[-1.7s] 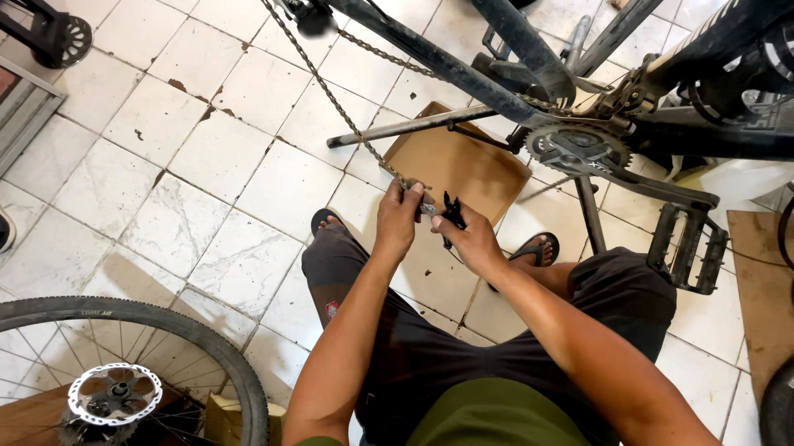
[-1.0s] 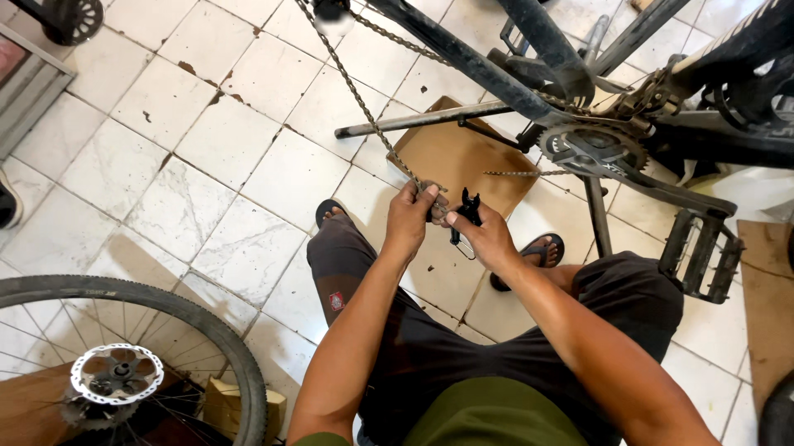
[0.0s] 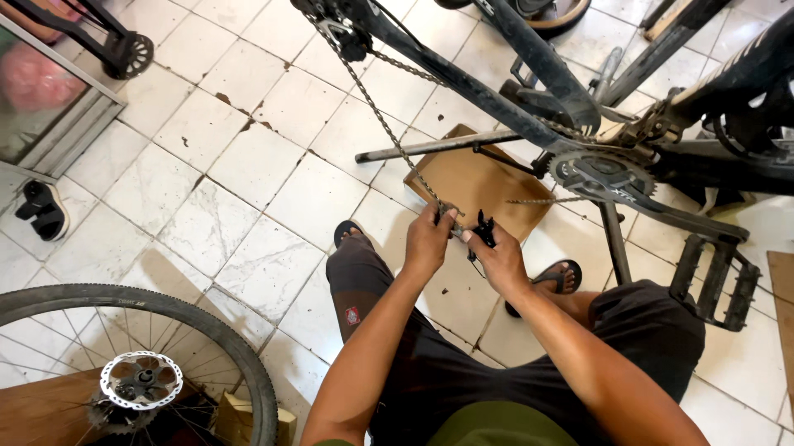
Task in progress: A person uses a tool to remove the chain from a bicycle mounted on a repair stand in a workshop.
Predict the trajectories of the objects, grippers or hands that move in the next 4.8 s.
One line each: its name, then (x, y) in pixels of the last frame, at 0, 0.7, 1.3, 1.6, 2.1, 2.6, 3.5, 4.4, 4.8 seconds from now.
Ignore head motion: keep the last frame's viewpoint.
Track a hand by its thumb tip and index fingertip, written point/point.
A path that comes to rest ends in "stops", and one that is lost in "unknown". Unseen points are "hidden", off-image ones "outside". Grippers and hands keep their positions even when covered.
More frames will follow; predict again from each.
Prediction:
black chain link pliers: (483, 234) (482, 228) (480, 231) (529, 269) (571, 428) (564, 415) stops
left hand: (454, 207)/(452, 214) (446, 215)/(446, 218) (449, 217)/(446, 222) (447, 220)/(444, 225) (460, 211)/(459, 214) (462, 210)/(459, 209) (459, 208)/(450, 204) (468, 217)/(465, 213) (466, 214)/(467, 212)
right hand: (464, 232)/(466, 228) (461, 229)/(464, 227) (461, 230)/(465, 230) (525, 269)/(524, 273) (569, 434)/(580, 421) (487, 238)/(488, 229) (478, 231)/(479, 227) (484, 225)/(483, 218) (480, 224)/(478, 219)

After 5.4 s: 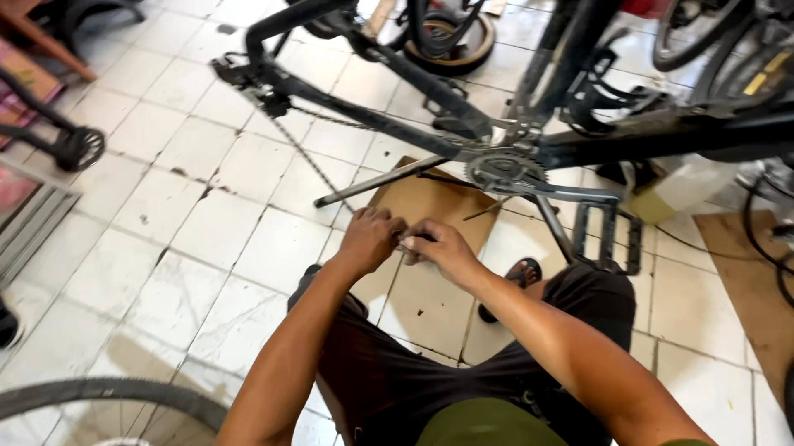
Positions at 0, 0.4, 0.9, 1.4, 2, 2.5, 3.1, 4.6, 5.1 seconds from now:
metal bicycle chain: (335, 192) (316, 185) (349, 131) (309, 178) (445, 116) (533, 155) (413, 88) (280, 144) (310, 180)
left hand: (402, 235)/(402, 231) (376, 237)/(377, 236) (476, 149)/(478, 139) (469, 149)/(467, 142) (404, 103)/(404, 99) (485, 150)/(490, 149) (407, 69)/(410, 55) (311, 171)/(313, 173) (360, 223)/(361, 222)
right hand: (409, 240)/(409, 235) (488, 258)/(492, 253) (529, 207)/(525, 223) (530, 212)/(538, 211) (612, 191)/(621, 188) (599, 165)/(614, 162) (482, 146)/(486, 134) (362, 106)/(380, 104) (359, 192)/(371, 197)

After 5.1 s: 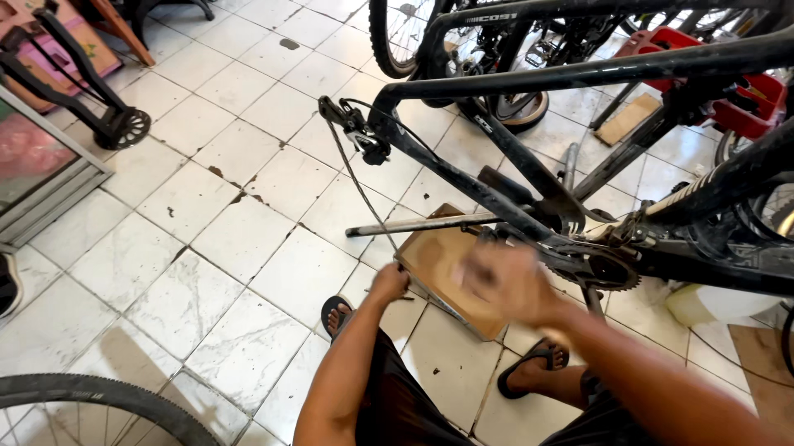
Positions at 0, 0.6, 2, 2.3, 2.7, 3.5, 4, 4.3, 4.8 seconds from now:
metal bicycle chain: (378, 223) (477, 348) (503, 378) (560, 414) (562, 394) (558, 391) (553, 394) (558, 407) (537, 371)
left hand: (407, 270)/(406, 268) (474, 329)/(471, 333) unknown
right hand: (455, 261)/(464, 267) (494, 364)/(482, 347) (740, 388)/(751, 386) (777, 442)/(777, 444) outside (652, 379)/(648, 380) (646, 389)/(656, 391) (613, 377)/(613, 368) (573, 380)/(566, 380)

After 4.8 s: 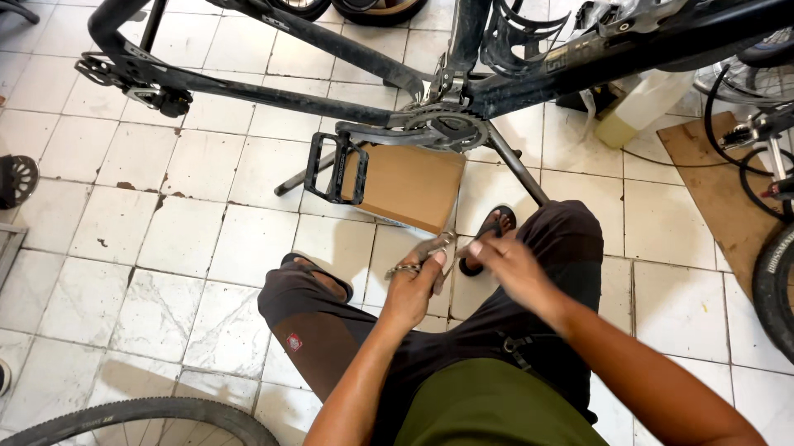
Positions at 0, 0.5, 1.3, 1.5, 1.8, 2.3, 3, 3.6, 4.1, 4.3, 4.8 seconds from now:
metal bicycle chain: (424, 254) (425, 282) (438, 263) (439, 260) (442, 272) (445, 270) (437, 262) (432, 260) (429, 273) stops
left hand: (437, 255)/(446, 244) (433, 267)/(434, 256) (437, 264)/(446, 253) (430, 255)/(443, 248) (439, 269)/(445, 270) (463, 279)/(459, 269) (437, 256)/(431, 254) (419, 254)/(416, 257) (430, 273)/(421, 275) (429, 279)/(423, 261) (425, 276)/(427, 266)
right hand: (467, 248)/(466, 250) (450, 255)/(443, 249) (454, 266)/(449, 255) (447, 261)/(442, 251) (470, 233)/(461, 236) (458, 236)/(446, 235) (452, 251)/(457, 260) (448, 243)/(441, 234) (443, 261)/(439, 257) stops

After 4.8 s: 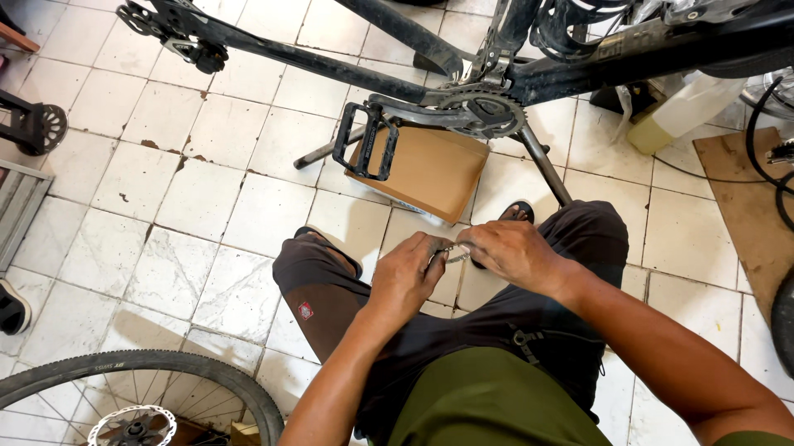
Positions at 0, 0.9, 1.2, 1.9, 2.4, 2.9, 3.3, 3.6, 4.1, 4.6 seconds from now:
metal bicycle chain: (450, 254) (448, 239) (447, 236) (440, 245) (454, 250) (449, 230) (456, 246) (451, 244) (448, 254) (449, 257)
left hand: (447, 257)/(450, 248) (441, 236)/(449, 231) (432, 230)/(437, 219) (434, 238)/(432, 230) (460, 260)/(459, 255) (482, 251)/(475, 246) (475, 254)/(470, 249) (444, 246)/(442, 247) (442, 258)/(440, 255) (444, 259)/(440, 254)
right hand: (469, 246)/(463, 240) (445, 238)/(448, 229) (465, 227)/(462, 218) (453, 238)/(465, 241) (473, 209)/(469, 217) (468, 209)/(463, 218) (470, 210)/(470, 217) (464, 233)/(461, 230) (462, 245)/(448, 241) (461, 250)/(456, 244)

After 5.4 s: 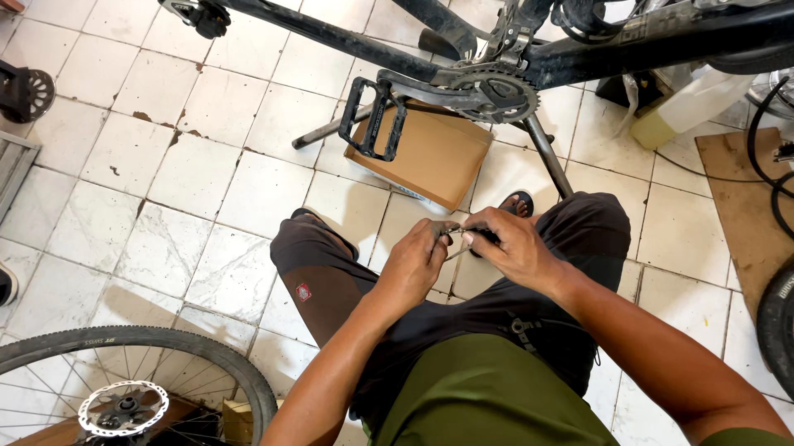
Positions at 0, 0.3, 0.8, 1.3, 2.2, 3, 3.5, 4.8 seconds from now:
metal bicycle chain: (454, 234) (454, 237) (460, 237) (455, 240) (451, 241) (458, 261) (464, 264) (459, 269)
left hand: (447, 235)/(453, 235) (447, 238)/(455, 230) (451, 247)/(447, 244) (449, 249)/(445, 244) (449, 248)/(447, 245) (450, 272)/(445, 269) (455, 272)/(451, 265) (455, 274)/(452, 270)
right hand: (469, 234)/(462, 223) (470, 232)/(464, 222) (469, 236)/(463, 223) (466, 239)/(462, 228) (465, 239)/(462, 229) (470, 263)/(457, 252) (472, 265)/(462, 250) (468, 270)/(454, 261)

